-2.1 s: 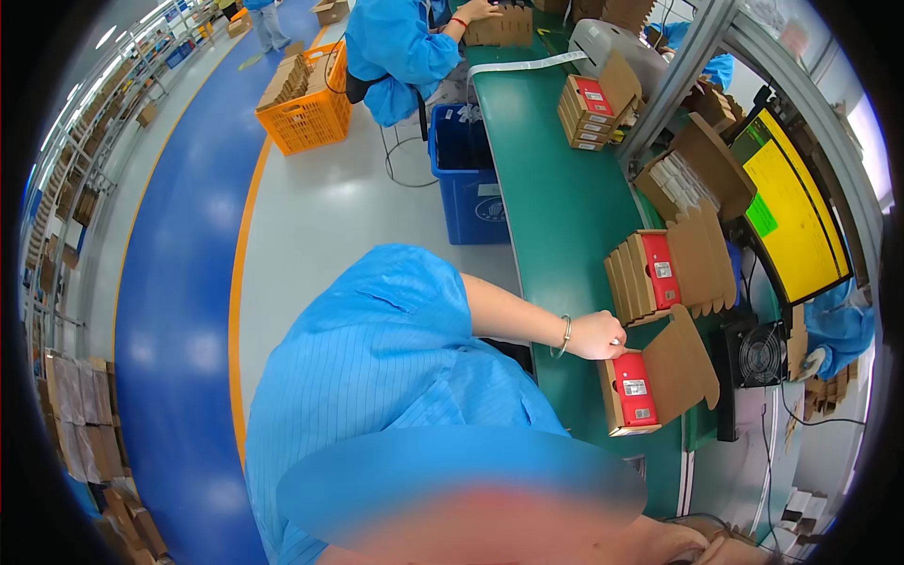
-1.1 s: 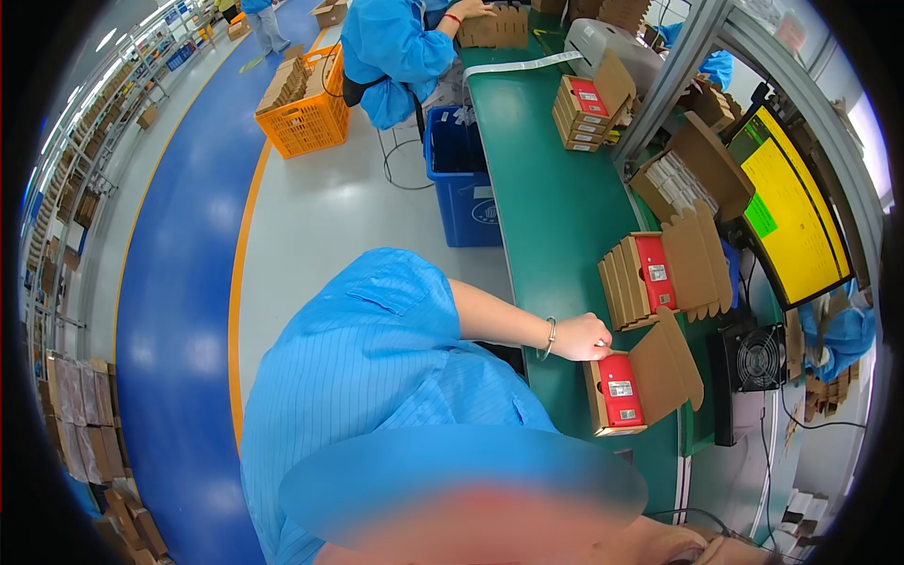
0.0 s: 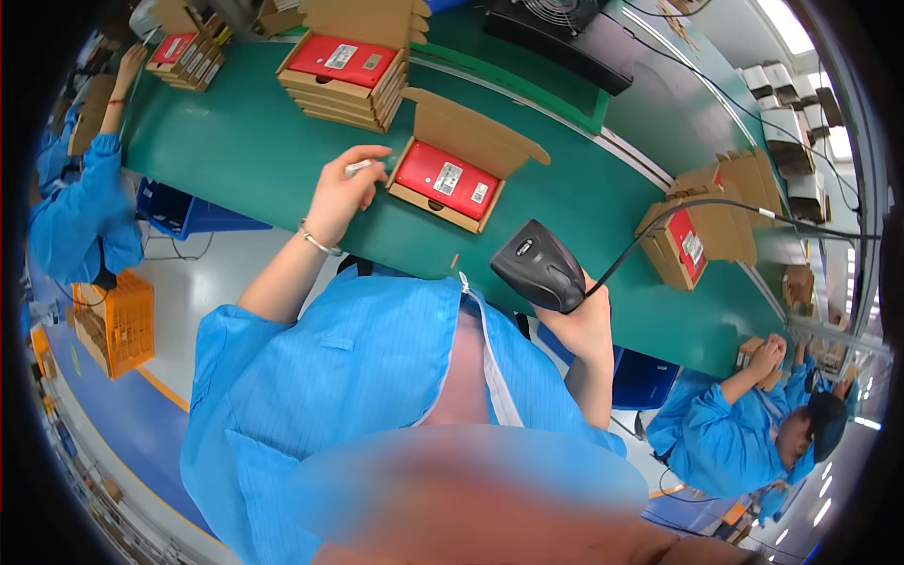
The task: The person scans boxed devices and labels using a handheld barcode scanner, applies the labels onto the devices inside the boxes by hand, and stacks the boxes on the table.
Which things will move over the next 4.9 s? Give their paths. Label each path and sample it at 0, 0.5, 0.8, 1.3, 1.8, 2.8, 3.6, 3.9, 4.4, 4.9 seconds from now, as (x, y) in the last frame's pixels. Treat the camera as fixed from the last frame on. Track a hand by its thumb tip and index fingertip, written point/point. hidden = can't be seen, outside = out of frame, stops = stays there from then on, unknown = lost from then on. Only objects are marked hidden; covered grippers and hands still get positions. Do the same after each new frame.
black handheld barcode scanner: (541, 267) (496, 213) (495, 210) (539, 253) (543, 270) (552, 254) (547, 233) (548, 228) (554, 243) (548, 247)
bunch of white barcode labels: (359, 167) (346, 189) (346, 186) (395, 167) (378, 174) (413, 180) (439, 192) (447, 194) (368, 148) (282, 51)
open cardboard box with red device: (448, 181) (448, 181) (448, 181) (453, 183) (448, 193) (493, 206) stops
white barcode label: hidden hidden hidden hidden hidden hidden (455, 194) (472, 198) (500, 205) (500, 205)
left hand: (382, 170)/(388, 158) (367, 174)/(376, 172) (369, 175)/(375, 174) (402, 170)/(395, 165) (398, 173)/(395, 176) (430, 185)/(440, 179) (459, 200)/(452, 204) (474, 212)/(453, 208) (402, 143)/(393, 141) (304, 42)/(293, 49)
right hand: (539, 305)/(545, 260) (503, 250)/(519, 228) (503, 248)/(519, 228) (538, 288)/(545, 254) (546, 304)/(553, 265) (557, 291)/(563, 254) (557, 268)/(571, 253) (559, 263)/(573, 248) (560, 279)/(570, 253) (549, 282)/(561, 254)

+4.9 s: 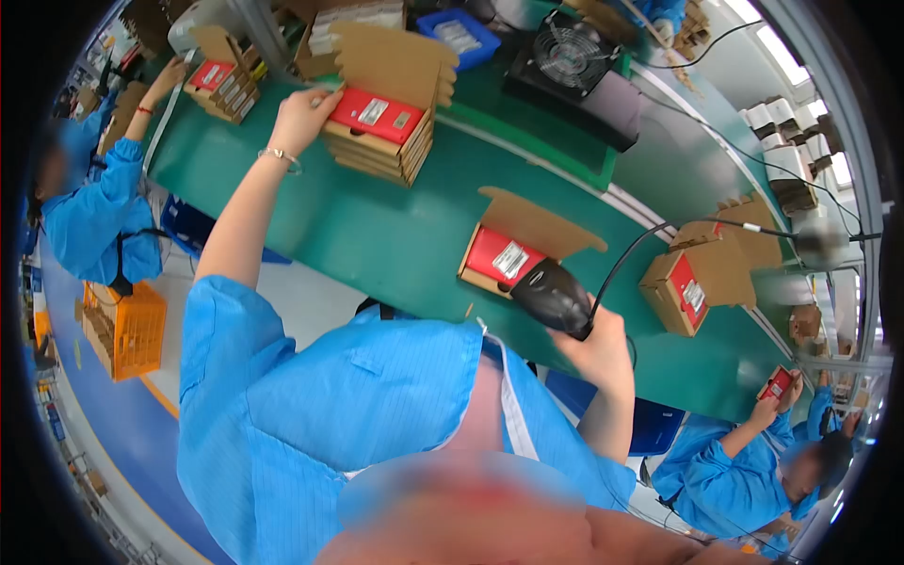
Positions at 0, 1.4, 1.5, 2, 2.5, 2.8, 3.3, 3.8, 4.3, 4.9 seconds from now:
black handheld barcode scanner: (554, 298) (571, 320) (570, 324) (570, 317) (572, 312) (571, 317) (581, 325) (581, 314) (568, 284) (568, 285)
bunch of white barcode labels: (318, 100) (418, 226) (423, 227) (429, 224) (417, 221) (411, 219) (412, 217) (428, 223) (423, 233) (431, 255)
open cardboard box with red device: (376, 117) (490, 252) (494, 253) (497, 250) (493, 249) (471, 248) (478, 247) (505, 250) stops
left hand: (339, 94)/(328, 99) (435, 232)/(432, 235) (442, 235)/(441, 238) (447, 230)/(444, 234) (446, 226)/(444, 228) (437, 218)/(436, 225) (439, 217)/(434, 221) (454, 225)/(458, 226) (450, 226)/(459, 223) (459, 272)/(451, 277)
right hand: (553, 330)/(566, 304) (559, 366)/(561, 329) (559, 372)/(562, 335) (558, 360)/(563, 323) (562, 352)/(570, 309) (564, 349)/(575, 306) (572, 355)/(587, 317) (581, 348)/(590, 313) (573, 320)/(582, 294) (570, 322)/(578, 288)

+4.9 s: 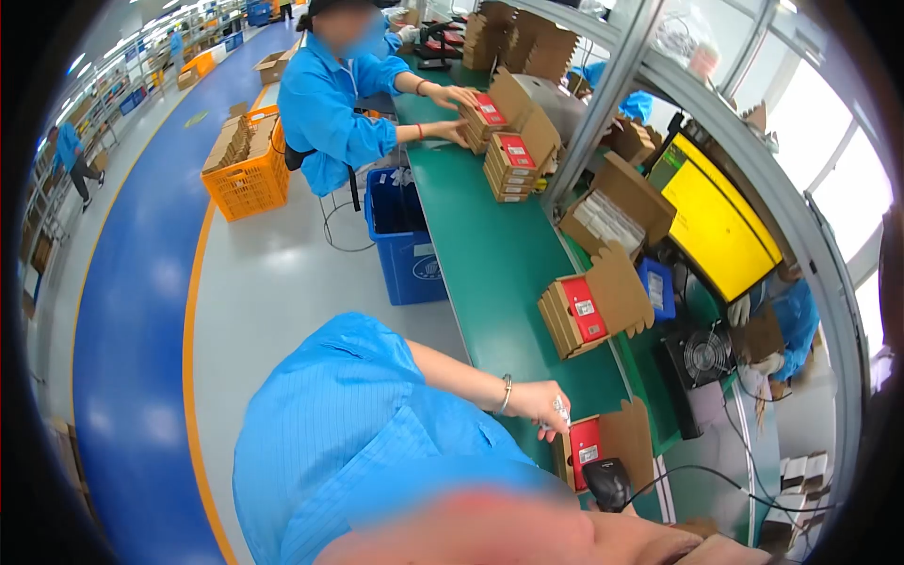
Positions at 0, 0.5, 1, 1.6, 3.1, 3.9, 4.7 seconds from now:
black handheld barcode scanner: (607, 483) (581, 461) (587, 465) (579, 487) (575, 486) (569, 514) (582, 512)
bunch of white barcode labels: (561, 411) (554, 458) (546, 449) (546, 409) hidden hidden hidden
open cardboard box with red device: (585, 449) (585, 449) (585, 449) (585, 449) (593, 449) (615, 495) (615, 495)
white barcode label: hidden hidden (557, 471) (563, 433) (623, 483) stops
left hand: (567, 432)/(558, 431) (549, 489)/(572, 474) (547, 472)/(546, 471) (556, 430)/(548, 432) (591, 427)/(582, 429) (588, 433)/(585, 435) (570, 282)/(556, 276)
right hand: (593, 503)/(610, 490) (555, 473)/(579, 460) (560, 479)/(581, 470) (560, 502)/(580, 491) (555, 501)/(575, 485) (563, 527)/(584, 519) (565, 525)/(582, 515)

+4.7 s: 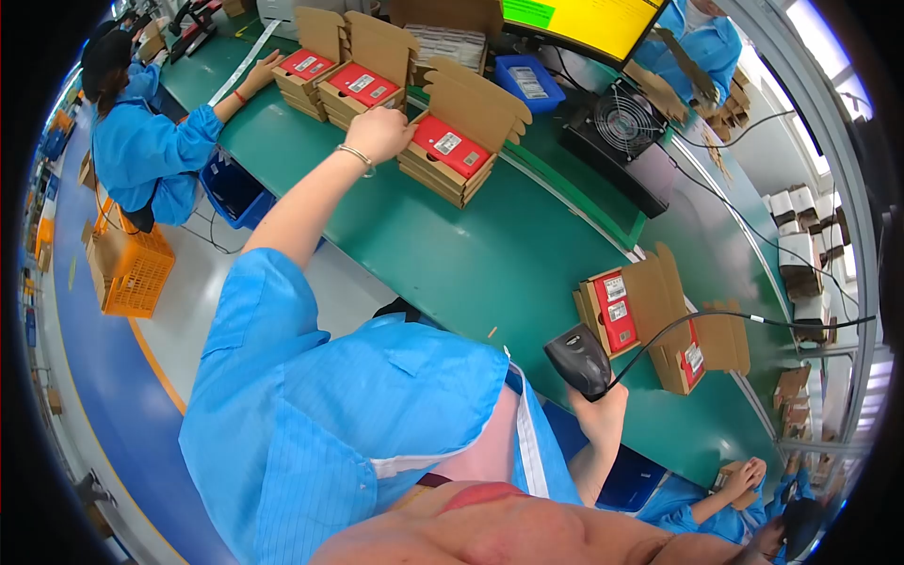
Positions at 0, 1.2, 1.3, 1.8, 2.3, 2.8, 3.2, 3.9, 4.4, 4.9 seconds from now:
black handheld barcode scanner: (581, 362) (653, 394) (661, 384) (655, 343) (661, 335) (663, 331) (669, 337) (660, 347) stops
bunch of white barcode labels: hidden hidden (608, 258) (546, 265) (529, 275) (521, 287) (524, 289) (597, 260) (393, 159) (397, 142)
open cardboard box with red device: (448, 148) (621, 306) stops
left hand: (414, 128)/(398, 132) (616, 264)/(604, 261) (621, 268)/(610, 266) (564, 279)/(569, 282) (544, 295)/(541, 299) (534, 311)/(528, 314) (529, 308)/(528, 292) (612, 283)/(597, 273) (418, 154)/(408, 158) (415, 142)/(405, 146)
right hand: (571, 384)/(582, 364) (632, 415)/(650, 400) (642, 409)/(661, 391) (640, 363)/(652, 349) (651, 359)/(662, 349) (658, 357)/(664, 349) (660, 360)/(667, 346) (648, 374)/(659, 361) (649, 367)/(658, 353) (651, 364)/(657, 359)

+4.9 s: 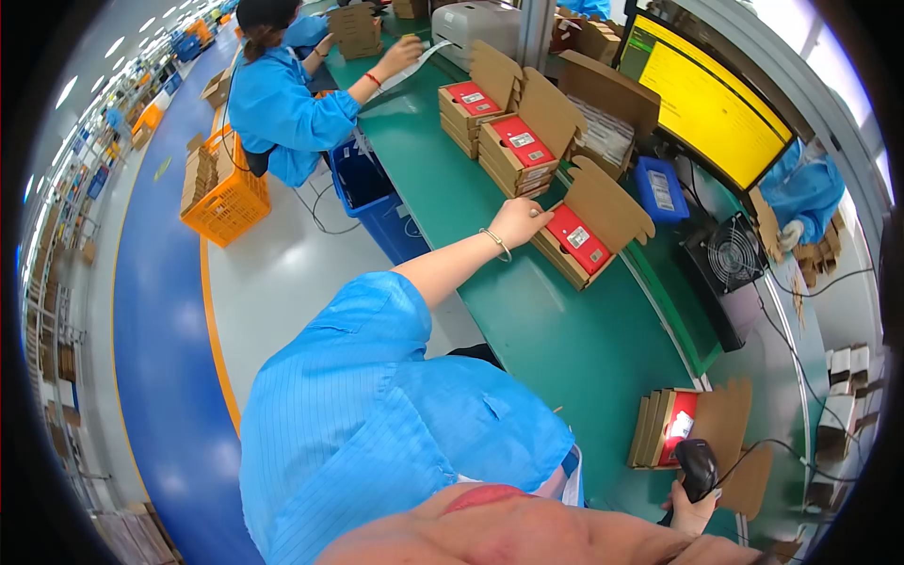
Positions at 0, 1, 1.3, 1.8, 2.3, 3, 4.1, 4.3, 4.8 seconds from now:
black handheld barcode scanner: (695, 466) (681, 438) (591, 417) (592, 412) (608, 425) (620, 489) (688, 499) (703, 473) (701, 482)
bunch of white barcode labels: (534, 212) (528, 235) (530, 236) (529, 235) (529, 244) (586, 315) (683, 369) (666, 361) (678, 384)
open cardboard box with red device: (576, 240) (575, 254) (575, 252) (576, 251) (573, 280) (617, 381) (702, 434) stops
left hand: (552, 218)/(540, 218) (545, 233)/(541, 234) (546, 234)/(542, 233) (545, 233)/(542, 232) (540, 251)/(537, 253) (596, 331)/(592, 328) (692, 377)/(687, 374) (686, 368)/(686, 369) (688, 404)/(677, 400)
right hand: (678, 485)/(686, 481) (651, 468)/(662, 453) (577, 433)/(597, 419) (578, 424)/(601, 411) (584, 444)/(599, 433) (589, 504)/(617, 486) (661, 516)/(680, 504) (681, 495)/(698, 481) (678, 502)/(696, 490)

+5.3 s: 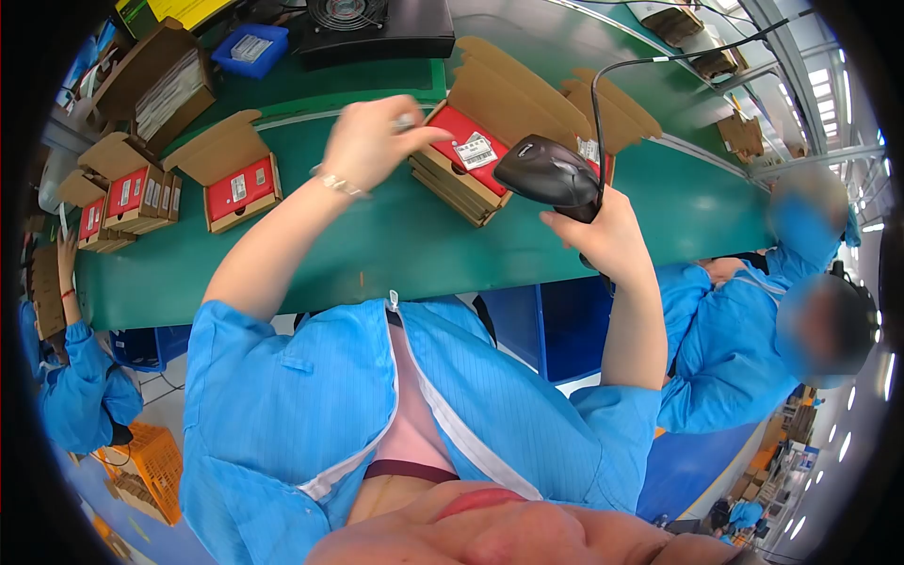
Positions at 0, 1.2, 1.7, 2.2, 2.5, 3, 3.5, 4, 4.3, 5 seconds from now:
black handheld barcode scanner: (549, 177) (523, 253) (564, 165) (583, 181) (591, 198) (550, 160) (654, 267) (407, 207) (377, 202) (381, 198)
bunch of white barcode labels: (404, 123) (303, 145) (374, 97) (414, 115) (394, 133) (371, 155) (296, 181) (233, 210) (144, 258) (140, 242)
open cardboard box with red device: (240, 191) (370, 168) (478, 138) (478, 138) (478, 138) (478, 138) (593, 145) (622, 168) hidden hidden
white barcode label: hidden hidden hidden (430, 112) (494, 136) (482, 140) (482, 140) hidden hidden hidden
left hand: (433, 140)/(406, 130) (325, 145)/(324, 154) (404, 99)/(408, 98) (448, 125)/(437, 131) (499, 160)/(462, 135) (406, 177)/(393, 133) (541, 173)/(530, 149) (244, 196)/(245, 194) (146, 254)/(140, 246) (146, 243)/(135, 237)
right hand: (550, 218)/(555, 189) (520, 298)/(525, 247) (565, 209)/(574, 184) (579, 224)/(589, 204) (585, 240)/(597, 217) (554, 206)/(559, 183) (606, 307)/(627, 271) (411, 238)/(420, 221) (381, 222)/(390, 204) (387, 224)/(396, 199)

